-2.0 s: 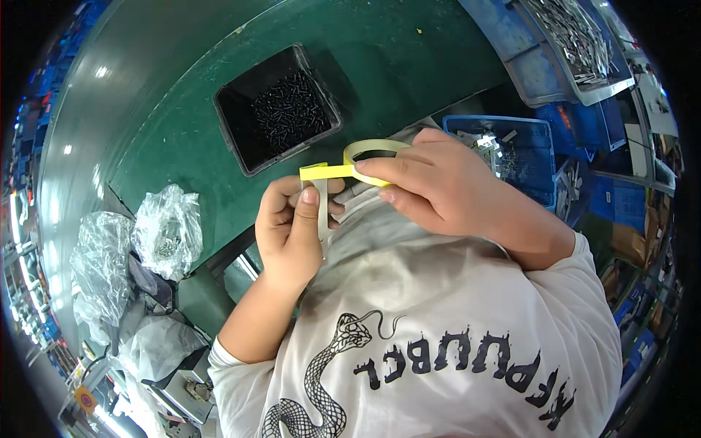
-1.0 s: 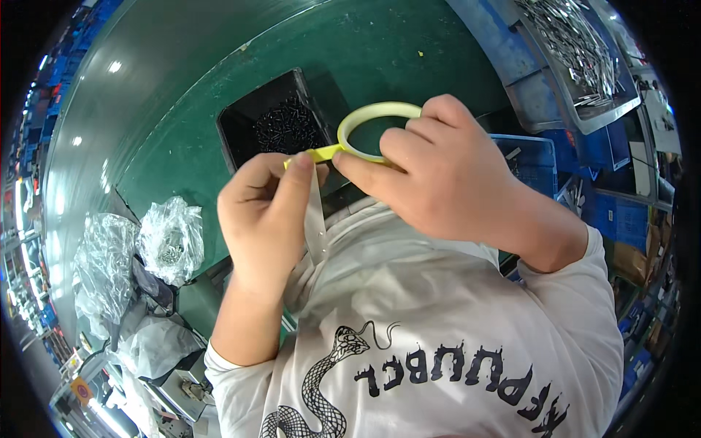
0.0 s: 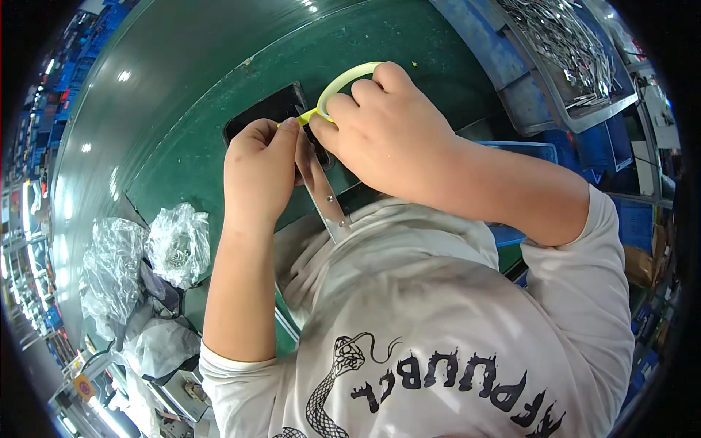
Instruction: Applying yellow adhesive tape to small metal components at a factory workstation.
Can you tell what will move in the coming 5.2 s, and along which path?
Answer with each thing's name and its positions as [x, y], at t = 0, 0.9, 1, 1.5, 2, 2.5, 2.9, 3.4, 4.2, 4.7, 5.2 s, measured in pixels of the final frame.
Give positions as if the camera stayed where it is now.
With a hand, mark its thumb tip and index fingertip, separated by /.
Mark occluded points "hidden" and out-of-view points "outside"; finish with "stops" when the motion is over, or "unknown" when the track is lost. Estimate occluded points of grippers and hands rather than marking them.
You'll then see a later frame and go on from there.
yellow tape roll: [357, 93] [374, 94] [378, 99] [390, 106] stops
flat metal strip with holes: [320, 188] [310, 181] [289, 198] [271, 257] [399, 218] hidden hidden hidden hidden hidden hidden
flat metal strip with holes: hidden hidden hidden hidden hidden hidden hidden hidden outside outside [308, 225]
left hand: [291, 118]/[298, 143] [276, 115]/[288, 131] [255, 126]/[270, 135] [229, 210]/[257, 194] [382, 239]/[369, 185] [321, 235]/[318, 220] [268, 254]/[262, 249] [206, 270]/[194, 270] [212, 273]/[201, 272] [244, 270]/[236, 244] [300, 209]/[312, 202]
right hand: [349, 133]/[334, 120] [367, 122]/[340, 107] [376, 127]/[348, 114] [380, 165]/[367, 136] [399, 219]/[390, 205] [587, 157]/[588, 150] [509, 4]/outside [465, 45]/[471, 41] [489, 8]/[496, 16] [523, 8]/[532, 29] [380, 149]/[383, 129]

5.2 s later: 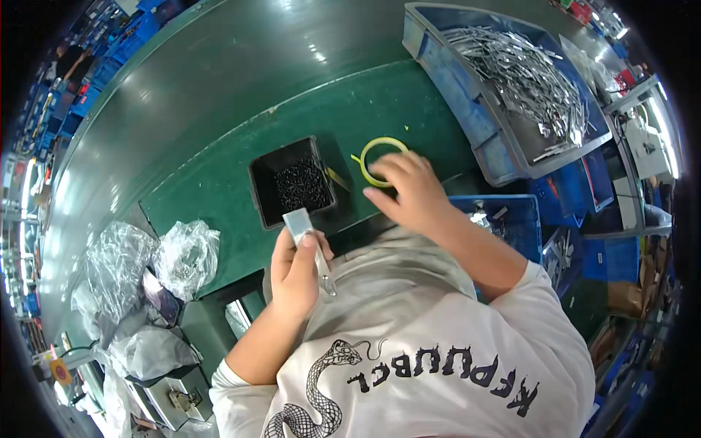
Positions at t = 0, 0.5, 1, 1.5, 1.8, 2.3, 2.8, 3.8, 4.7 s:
yellow tape roll: [384, 162] [377, 208] [359, 236] stops
flat metal strip with holes: [311, 251] [323, 260] [328, 261] [324, 268] [324, 270] [319, 277] [318, 267] [315, 265] [319, 276]
left hand: [306, 236]/[316, 233] [325, 249]/[331, 242] [333, 256]/[339, 256] [328, 252]/[342, 259] [327, 248]/[341, 265] [342, 265]/[322, 250] [320, 247]/[328, 245] [319, 249]/[321, 240] [320, 255]/[327, 246]
right hand: [373, 196]/[376, 180] [391, 231]/[394, 226] [380, 267]/[385, 250] [376, 267]/[379, 256] [375, 268]/[376, 258] [369, 262]/[364, 247] [370, 263]/[360, 244] [370, 264]/[358, 242] [368, 264]/[352, 244]

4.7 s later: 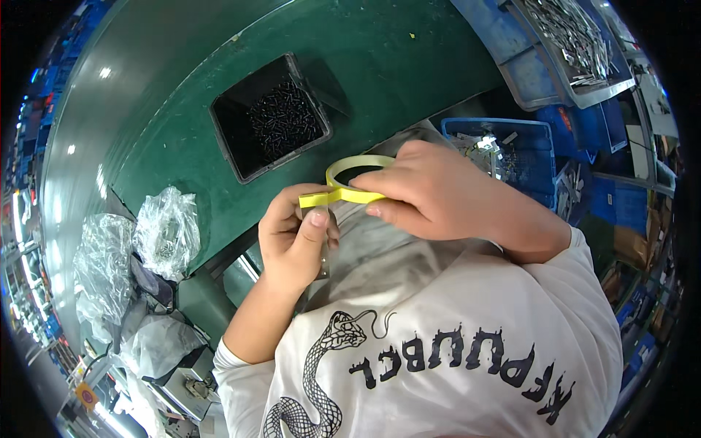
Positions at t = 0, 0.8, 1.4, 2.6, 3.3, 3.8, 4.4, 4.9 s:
yellow tape roll: [363, 178] [349, 65] [346, 62] [387, 64] [391, 76] stops
flat metal strip with holes: [320, 235] [322, 161] [322, 158] [308, 145] [266, 261] [273, 260] [278, 260] [279, 256]
left hand: [318, 208]/[325, 193] [286, 101]/[294, 121] [286, 91]/[293, 116] [248, 100]/[265, 105] [218, 192]/[235, 211] [245, 202]/[244, 210] [246, 199]/[252, 207] [250, 196]/[254, 204]
right hand: [381, 211]/[358, 187] [354, 109]/[325, 103] [347, 100]/[323, 95] [382, 102]/[355, 94] [339, 120]/[337, 104] [338, 122]/[334, 106] [338, 124]/[334, 114] [335, 121]/[333, 108]

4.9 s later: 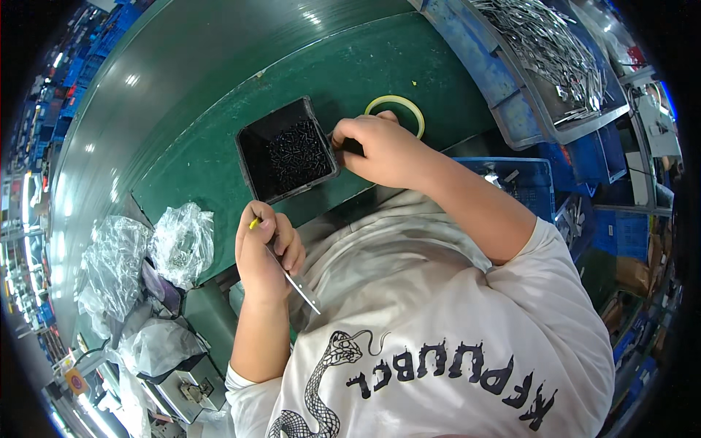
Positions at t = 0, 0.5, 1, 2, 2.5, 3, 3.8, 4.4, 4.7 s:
yellow tape roll: [394, 120] [394, 120] [394, 120] [394, 120] [394, 120] [394, 120] [394, 120] [377, 218] [358, 225]
flat metal strip with holes: [286, 272] [286, 272] [293, 259] hidden hidden hidden hidden hidden hidden
flat metal strip with holes: hidden hidden hidden hidden hidden [530, 66] [323, 236] [335, 247] [334, 251]
left hand: [266, 218]/[269, 225] [266, 216]/[270, 225] [256, 218]/[280, 208] [332, 248]/[336, 244] [326, 241]/[330, 243] [332, 237]/[335, 239] [300, 230]/[310, 215] [333, 236]/[340, 238] [336, 239]/[343, 241]
right hand: [343, 159]/[342, 147] [339, 155]/[339, 142] [362, 162]/[369, 148] [564, 93]/[565, 91] [514, 61]/[522, 60] [542, 80]/[551, 82] [370, 225]/[373, 206] [399, 240]/[400, 225] [382, 249]/[384, 231]

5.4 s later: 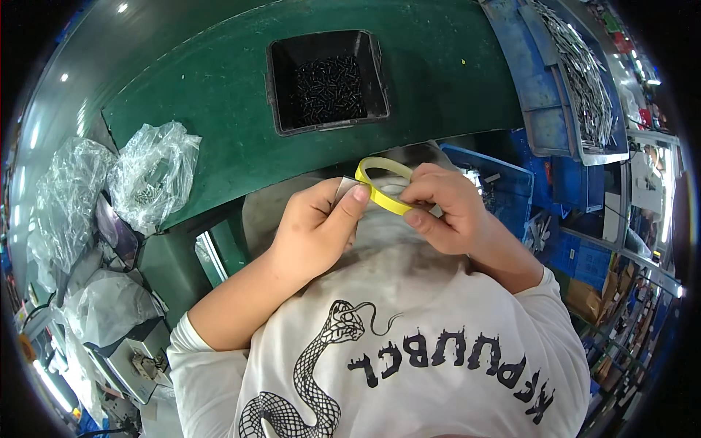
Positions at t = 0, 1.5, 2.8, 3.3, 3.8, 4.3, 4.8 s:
yellow tape roll: [389, 185] [396, 171] [398, 172] [438, 88] [414, 61] [410, 70] [416, 78]
flat metal strip with holes: [344, 210] [332, 201] [337, 218] [373, 155] [362, 133] [352, 134] [339, 183]
left hand: [357, 188]/[360, 214] [359, 201]/[339, 181] [338, 194]/[345, 186] [366, 107]/[361, 122] [356, 59]/[351, 85] [345, 60]/[336, 85] [326, 89]/[347, 114]
right hand: [403, 218]/[404, 200] [392, 205]/[385, 176] [397, 201]/[385, 170] [423, 135]/[406, 116] [399, 90]/[384, 77] [395, 91]/[381, 77] [418, 150]/[418, 104]

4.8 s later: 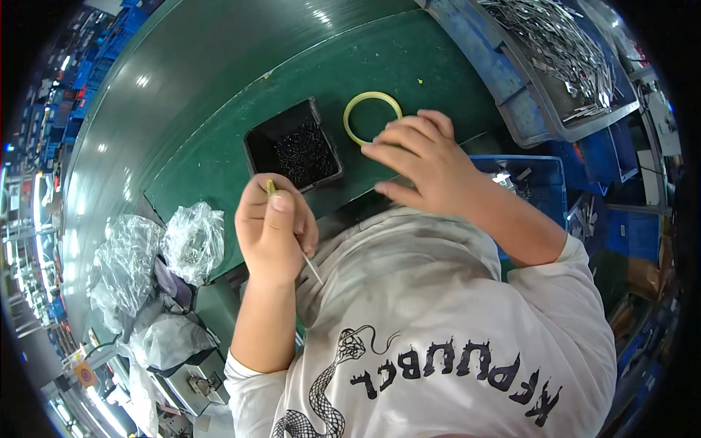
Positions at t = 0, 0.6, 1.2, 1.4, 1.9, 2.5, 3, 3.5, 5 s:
yellow tape roll: [373, 119] [373, 119] [373, 119] [373, 119] [373, 119] [373, 119] [382, 150] [354, 224] [371, 218]
flat metal strip with holes: [296, 241] [508, 216] hidden hidden hidden hidden hidden hidden hidden
flat metal strip with holes: hidden hidden hidden hidden [534, 17] [339, 235] [316, 230] [318, 247] [319, 256]
left hand: [265, 182]/[296, 187] [363, 236]/[357, 192] [327, 240]/[328, 238] [305, 248]/[308, 248] [334, 244]/[337, 242] [331, 215]/[357, 214] [334, 225]/[336, 216] [337, 248]/[343, 226] [348, 247]/[345, 238]
right hand: [386, 187]/[369, 149] [501, 217]/[498, 202] [512, 36]/[513, 35] [510, 38]/[511, 38] [565, 30]/[568, 26] [399, 227]/[389, 220] [400, 186]/[397, 176] [386, 257]/[382, 245] [397, 252]/[389, 253]

